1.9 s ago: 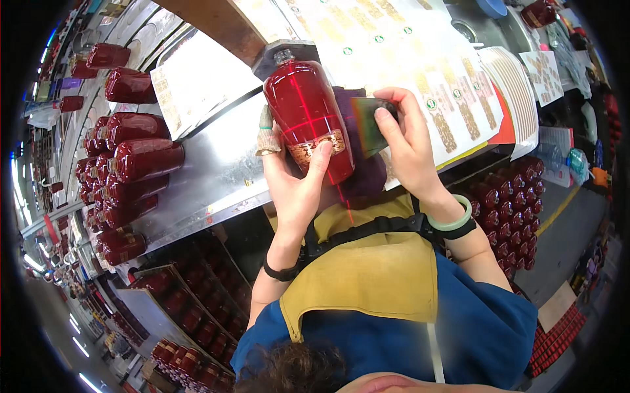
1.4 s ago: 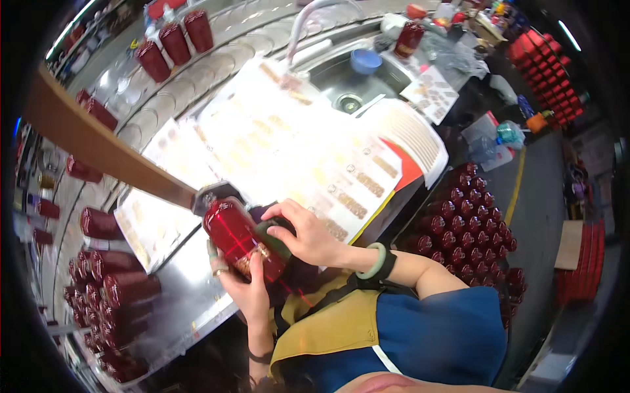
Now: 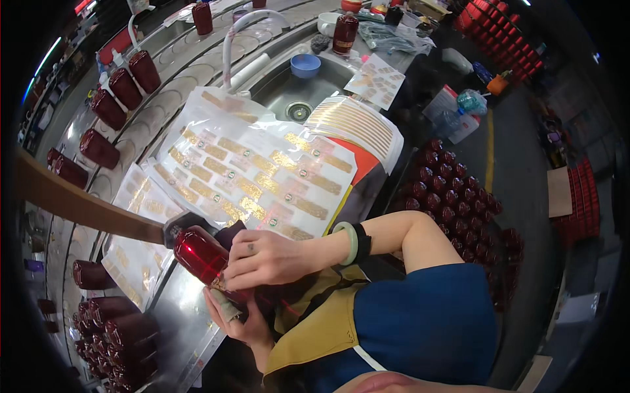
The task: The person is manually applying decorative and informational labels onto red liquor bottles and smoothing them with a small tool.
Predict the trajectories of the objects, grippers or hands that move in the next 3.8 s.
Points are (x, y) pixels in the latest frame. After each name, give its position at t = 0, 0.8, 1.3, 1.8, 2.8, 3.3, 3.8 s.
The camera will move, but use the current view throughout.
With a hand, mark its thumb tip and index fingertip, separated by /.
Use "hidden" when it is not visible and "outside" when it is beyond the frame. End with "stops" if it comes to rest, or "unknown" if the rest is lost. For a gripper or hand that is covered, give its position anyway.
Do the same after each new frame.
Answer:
small dark green scraper: hidden (223, 257) hidden hidden (231, 264) (250, 300) (238, 279)
left hand: (240, 293)/(211, 288) (254, 282)/(225, 270) (262, 281)/(200, 277) (252, 284)/(204, 276) (246, 290)/(222, 283) (248, 288)/(209, 279) (250, 286)/(203, 277)
right hand: (250, 291)/(237, 290) (230, 253)/(218, 252) (220, 255)/(210, 252) (262, 296)/(254, 302) (252, 269)/(237, 272) (264, 284)/(249, 288) (261, 282)/(244, 286)

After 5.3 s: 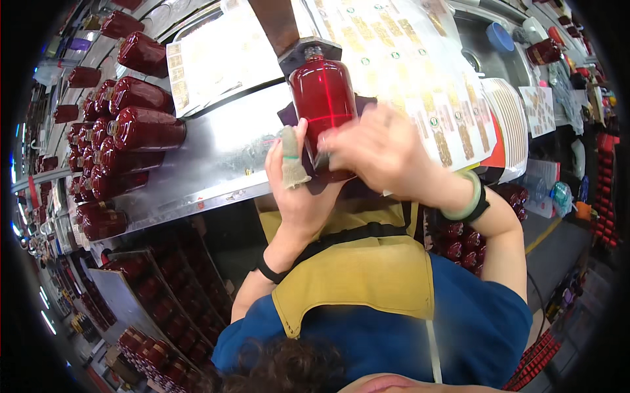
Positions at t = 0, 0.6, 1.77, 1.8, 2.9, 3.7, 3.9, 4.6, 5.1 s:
red liquor bottle with gold band: (324, 108) (328, 113) (331, 116) (333, 113) (326, 114) (323, 126) (327, 137) (327, 137) (330, 116)
small dark green scraper: (323, 159) (336, 50) hidden hidden (419, 160) (348, 89) (319, 72) (414, 94) (423, 105)
square gold label: hidden hidden hidden hidden hidden (248, 78) (274, 88) (372, 84) (388, 91)
small label backing paper with printed code: hidden hidden hidden hidden hidden (241, 102) (265, 115) (221, 88) (202, 77)
left hand: (342, 168)/(297, 124) (335, 166)/(294, 118) (331, 169)/(304, 128) (331, 170)/(306, 131) (217, 73)/(219, 62) (232, 83)/(225, 59) (257, 104)/(247, 66) (216, 81)/(211, 66) (347, 167)/(325, 116)
right hand: (344, 153)/(337, 143) (349, 65)/(343, 56) (368, 188)/(350, 180) (367, 195)/(348, 189) (383, 169)/(400, 131) (302, 93)/(308, 65) (278, 86)/(286, 82) (377, 85)/(382, 87) (387, 93)/(397, 98)

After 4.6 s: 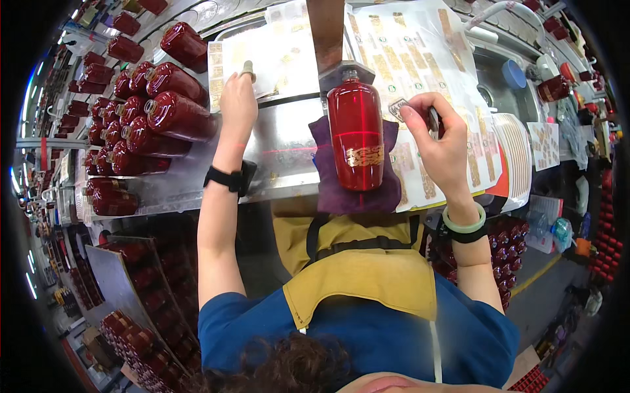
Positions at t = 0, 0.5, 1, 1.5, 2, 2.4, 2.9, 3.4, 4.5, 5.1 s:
small dark green scraper: (433, 121) (439, 131) (392, 140) (397, 123) (398, 125) (398, 124) (399, 123) (399, 123) (381, 165) (380, 165)
square gold label: (399, 109) (412, 116) (363, 127) (362, 125) stops
small label backing paper with printed code: (260, 91) (241, 80) stops
left hand: (251, 86)/(249, 72) (368, 181)/(355, 132) (353, 171)/(316, 113) (353, 120)/(331, 92) (349, 115)/(328, 89) (347, 117)/(328, 91) (352, 121)/(327, 92) (350, 121)/(326, 92) (356, 133)/(328, 99) (356, 131)/(329, 96)
right hand: (404, 110)/(407, 112) (410, 118)/(418, 124) (358, 146)/(376, 128) (366, 117)/(376, 93) (366, 119)/(375, 93) (365, 119)/(375, 94) (366, 120)/(374, 93) (365, 121)/(374, 94) (379, 153)/(380, 140) (379, 154)/(380, 139)

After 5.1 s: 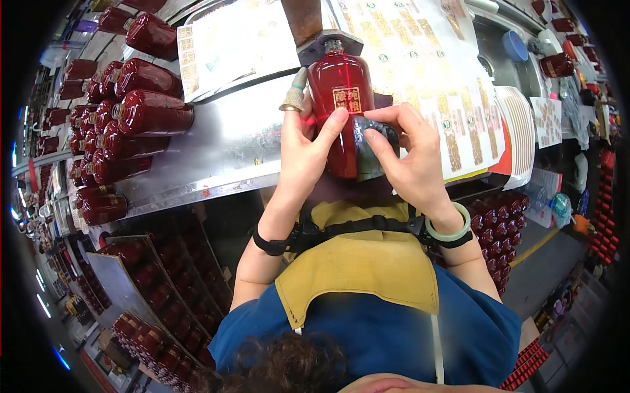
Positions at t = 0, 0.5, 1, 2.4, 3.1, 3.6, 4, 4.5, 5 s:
red liquor bottle with gold band: (342, 111) (343, 113) (341, 96) (221, 179) (71, 106) (89, 99) (78, 105) (78, 105) hidden
small dark green scraper: (372, 147) (394, 73) hidden (430, 27) (409, 75) (408, 89) (398, 87) (407, 113) (357, 148)
red liquor bottle: hidden hidden hidden (59, 223) hidden hidden (89, 134) (79, 168) (262, 145)
left hand: (342, 110)/(310, 72) (354, 113)/(311, 75) (280, 119)/(273, 89) (207, 143)/(202, 105) (79, 89)/(61, 105) (105, 94)/(85, 96) (93, 149)/(84, 130) (80, 180)/(58, 178) (209, 124)/(231, 83)
right hand: (370, 135)/(371, 118) (403, 64)/(389, 43) (349, 144)/(332, 136) (431, 27)/(430, 6) (414, 74)/(409, 57) (412, 88)/(411, 74) (402, 87)/(397, 71) (404, 110)/(403, 99) (315, 192)/(324, 97)

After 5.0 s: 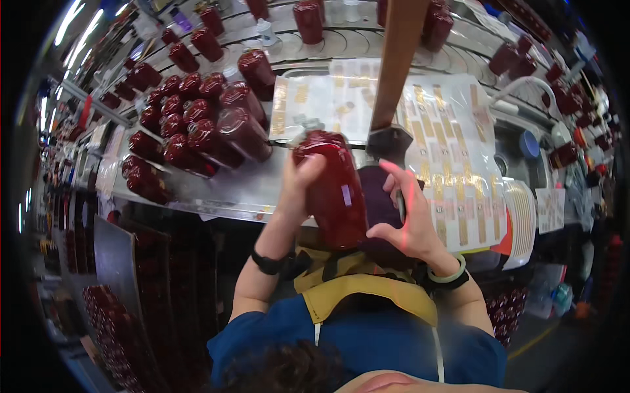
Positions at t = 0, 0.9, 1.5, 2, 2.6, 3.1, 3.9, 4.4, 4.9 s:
small dark green scraper: (400, 204) (418, 188) (419, 190) (421, 192) (420, 191) (425, 203) (427, 179) (427, 163) (420, 159)
red liquor bottle: (333, 189) (391, 187) stops
long gold character label: hidden hidden hidden hidden hidden (358, 146) (377, 158) (399, 177) (393, 177)
left hand: (314, 157)/(327, 137) (335, 126)/(311, 112) (325, 123)/(318, 122) (322, 123)/(314, 117) (331, 111)/(328, 109) (349, 152)/(352, 150) (370, 160)/(373, 136) (394, 190)/(374, 149) (395, 188)/(371, 156)
right hand: (364, 229)/(386, 167) (402, 189)/(413, 160) (401, 188)/(414, 160) (402, 189)/(414, 161) (401, 187)/(414, 160) (399, 209)/(420, 171) (391, 231)/(413, 182) (406, 160)/(408, 147) (394, 155)/(400, 151)

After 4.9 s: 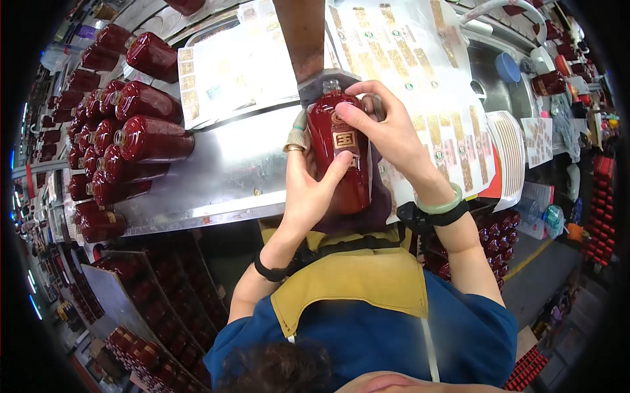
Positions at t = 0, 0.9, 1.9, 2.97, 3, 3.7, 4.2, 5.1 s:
small dark green scraper: (376, 108) (381, 111) (385, 136) (383, 125) (382, 124) (338, 109) (391, 96) (385, 139)
right hand: (338, 111)/(347, 99) (343, 112)/(350, 96) (348, 138)/(358, 101) (346, 124)/(355, 101) (346, 123)/(355, 101) (355, 99)/(336, 88) (380, 88)/(372, 71) (351, 157)/(360, 106)

